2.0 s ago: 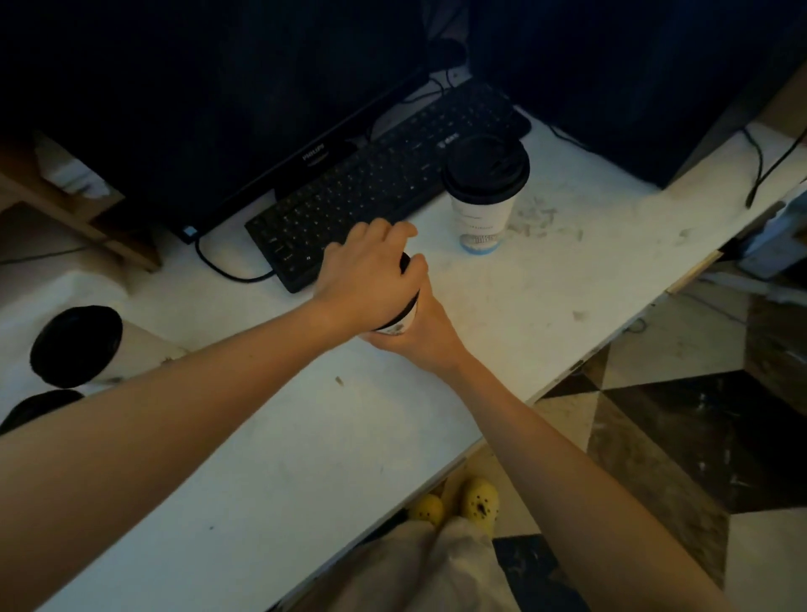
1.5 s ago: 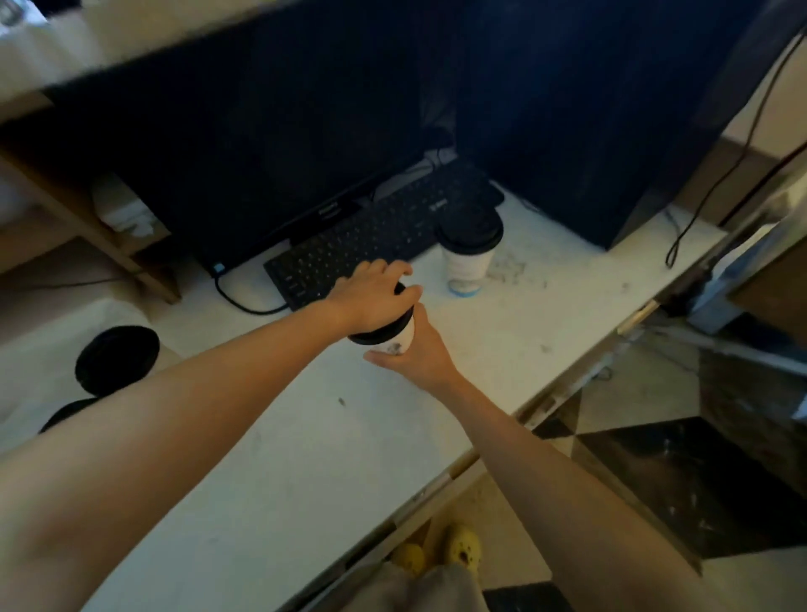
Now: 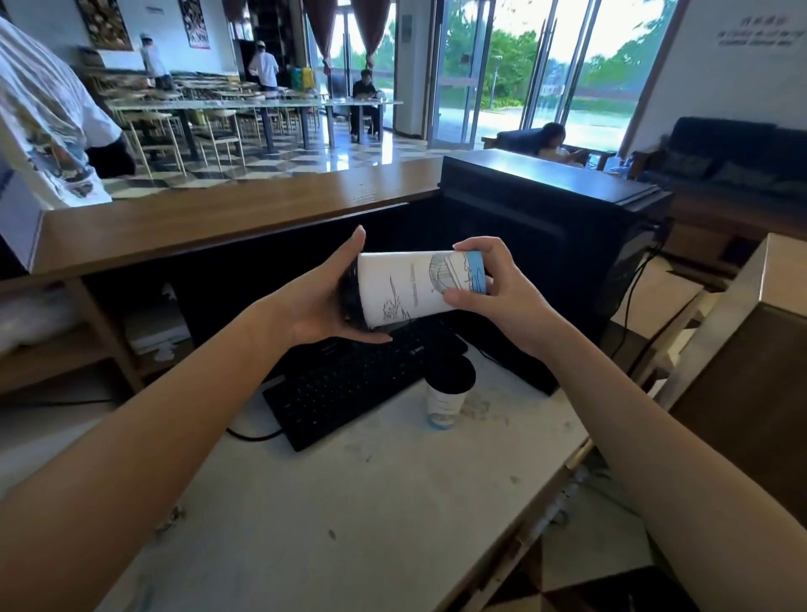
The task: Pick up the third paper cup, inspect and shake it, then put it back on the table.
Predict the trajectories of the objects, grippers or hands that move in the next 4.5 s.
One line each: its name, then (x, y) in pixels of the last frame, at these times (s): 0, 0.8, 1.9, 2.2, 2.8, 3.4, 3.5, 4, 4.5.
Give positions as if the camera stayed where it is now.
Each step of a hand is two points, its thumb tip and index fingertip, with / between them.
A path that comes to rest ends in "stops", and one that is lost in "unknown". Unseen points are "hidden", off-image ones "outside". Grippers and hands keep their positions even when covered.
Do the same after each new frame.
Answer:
white paper cup with black lid and blue base: (414, 288) (412, 277) (416, 286) (408, 275) (411, 248) (432, 249) (433, 251) (397, 240) (414, 236)
left hand: (369, 236)/(394, 269) (407, 293)/(384, 204) (383, 242)/(385, 228) (386, 270)/(383, 264) (421, 282)/(400, 236) (443, 271)/(412, 246) (443, 271)/(409, 242) unknown
right hand: (441, 294)/(454, 254) (448, 262)/(438, 274) (461, 266)/(442, 250) (449, 259)/(424, 245) (395, 246)/(420, 213) (406, 211)/(447, 197) (414, 212)/(452, 201) (431, 230)/(428, 190) (412, 271)/(413, 245)

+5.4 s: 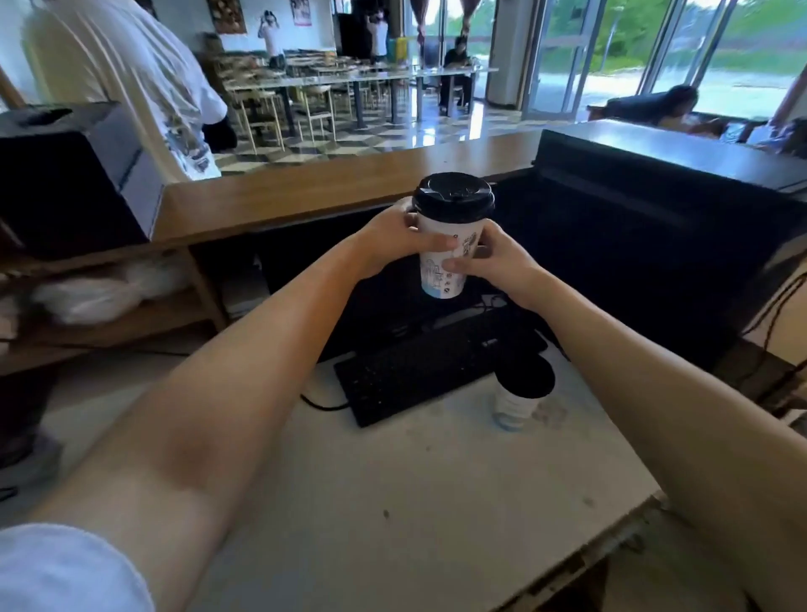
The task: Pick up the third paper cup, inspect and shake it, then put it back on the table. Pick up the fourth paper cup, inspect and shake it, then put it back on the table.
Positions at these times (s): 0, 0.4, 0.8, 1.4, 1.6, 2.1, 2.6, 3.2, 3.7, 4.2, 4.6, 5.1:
white paper cup with black lid and blue base: (450, 236) (303, 318) (281, 442) (282, 455) stops
white paper cup with black lid and bamboo drawing: (521, 390) (521, 390) (521, 390) (521, 390) (521, 390) (521, 390) (523, 386) (517, 429) (520, 424) (508, 431) stops
left hand: (460, 247)/(448, 213) (315, 329)/(293, 288) (299, 455)/(263, 419) (293, 476)/(270, 457) (328, 492)/(301, 494) (478, 403)/(452, 396) (514, 357)/(504, 353) (504, 383)/(500, 378) (507, 382)/(513, 388) (524, 364)/(511, 375) (508, 391)/(509, 385) (513, 388)/(515, 388)
right hand: (443, 267)/(455, 231) (303, 357)/(309, 311) (295, 475)/(293, 429) (305, 493)/(306, 449) (345, 447)/(359, 416) (506, 421)/(530, 407) (517, 401)/(534, 372) (553, 409)/(538, 404) (538, 385)/(520, 394) (538, 423)/(536, 426) (528, 396)/(515, 402) (537, 398)/(521, 402)

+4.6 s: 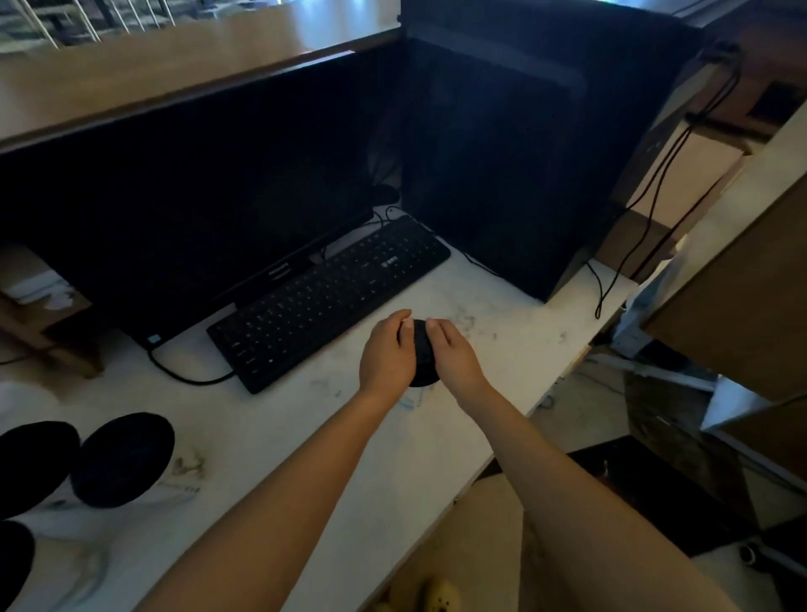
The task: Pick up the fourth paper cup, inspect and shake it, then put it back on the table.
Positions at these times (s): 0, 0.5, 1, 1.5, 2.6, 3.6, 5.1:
white paper cup with black lid and bamboo drawing: (421, 360) (420, 363) (424, 374) (422, 366) (405, 375) (426, 237) (418, 160)
left hand: (406, 318)/(409, 309) (412, 314)/(416, 311) (447, 321)/(436, 308) (444, 322)/(436, 315) (422, 319)/(410, 307) (465, 186)/(418, 167) (384, 123)/(369, 109)
right hand: (429, 319)/(418, 326) (439, 319)/(425, 325) (410, 402)/(418, 350) (410, 403)/(409, 347) (379, 405)/(407, 363) (410, 297)/(437, 222) (468, 170)/(483, 93)

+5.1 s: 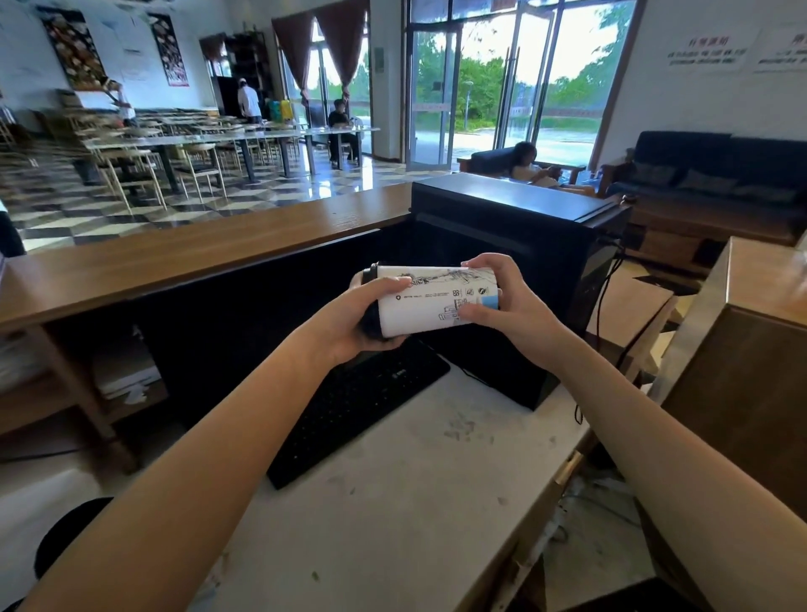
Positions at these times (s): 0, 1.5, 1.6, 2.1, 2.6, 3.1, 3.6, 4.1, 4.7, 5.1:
white paper cup with black lid and bamboo drawing: (429, 299) (428, 280) (429, 284) (424, 325) (400, 304) (411, 304) (412, 306) (398, 299) (399, 275) (384, 293)
left hand: (411, 281)/(401, 273) (425, 308)/(400, 224) (414, 301)/(399, 224) (411, 331)/(393, 311) (409, 344)/(387, 297) (421, 338)/(395, 307) (399, 326)/(387, 329) (377, 275)/(391, 291) (406, 275)/(397, 247) (383, 295)/(377, 262)
right hand: (458, 305)/(464, 266) (467, 255)/(445, 278) (465, 265)/(455, 272) (457, 302)/(428, 302) (378, 297)/(403, 268) (387, 284)/(418, 261) (405, 270)/(442, 265) (425, 324)/(431, 298) (398, 312)/(406, 273) (381, 329)/(394, 289)

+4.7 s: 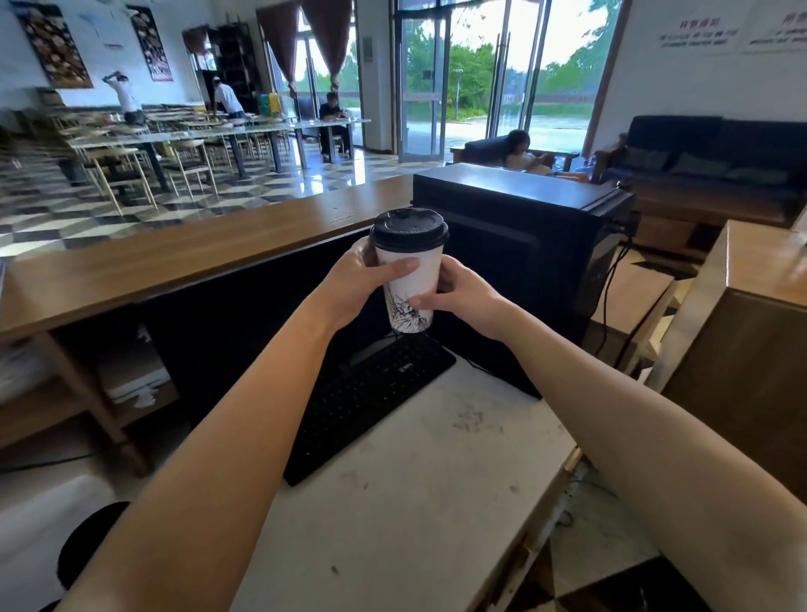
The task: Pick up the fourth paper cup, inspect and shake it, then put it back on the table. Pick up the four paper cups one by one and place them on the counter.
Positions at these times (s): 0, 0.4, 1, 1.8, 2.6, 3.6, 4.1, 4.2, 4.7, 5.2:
white paper cup with black lid and bamboo drawing: (410, 269) (395, 289) (298, 390) (175, 584) (164, 562) (180, 197) (168, 217) (166, 217) stops
white paper cup with black lid and blue base: outside outside outside outside outside (42, 214) (57, 240) stops
left hand: (419, 269)/(407, 241) (398, 290)/(387, 257) (305, 399)/(293, 354) outside outside (74, 233)/(34, 223) (92, 250)/(50, 246) (91, 249)/(50, 245) (67, 249)/(58, 246) (80, 333)/(69, 304)
right hand: (410, 307)/(416, 267) (394, 324)/(404, 284) (303, 429)/(305, 369) outside/(187, 543) outside/(188, 515) (163, 213)/(189, 183) (151, 231)/(182, 209) (151, 231)/(182, 210) (161, 231)/(197, 225) (132, 304)/(169, 265)

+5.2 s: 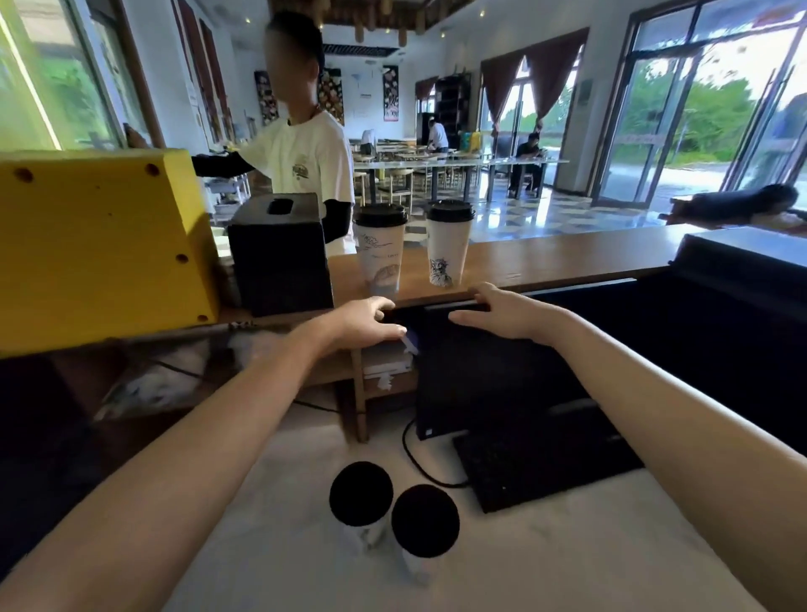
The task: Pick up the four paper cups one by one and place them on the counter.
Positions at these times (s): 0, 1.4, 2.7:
white paper cup with black lid and blue base: (425, 530) (515, 415) (553, 237)
white paper cup with black lid and dark print: (362, 505) (433, 404) (500, 240)
left hand: (407, 327)/(393, 301) (448, 431)/(433, 382) (522, 248)/(491, 234)
right hand: (447, 314)/(463, 286) (497, 439)/(515, 400) (553, 244)/(566, 239)

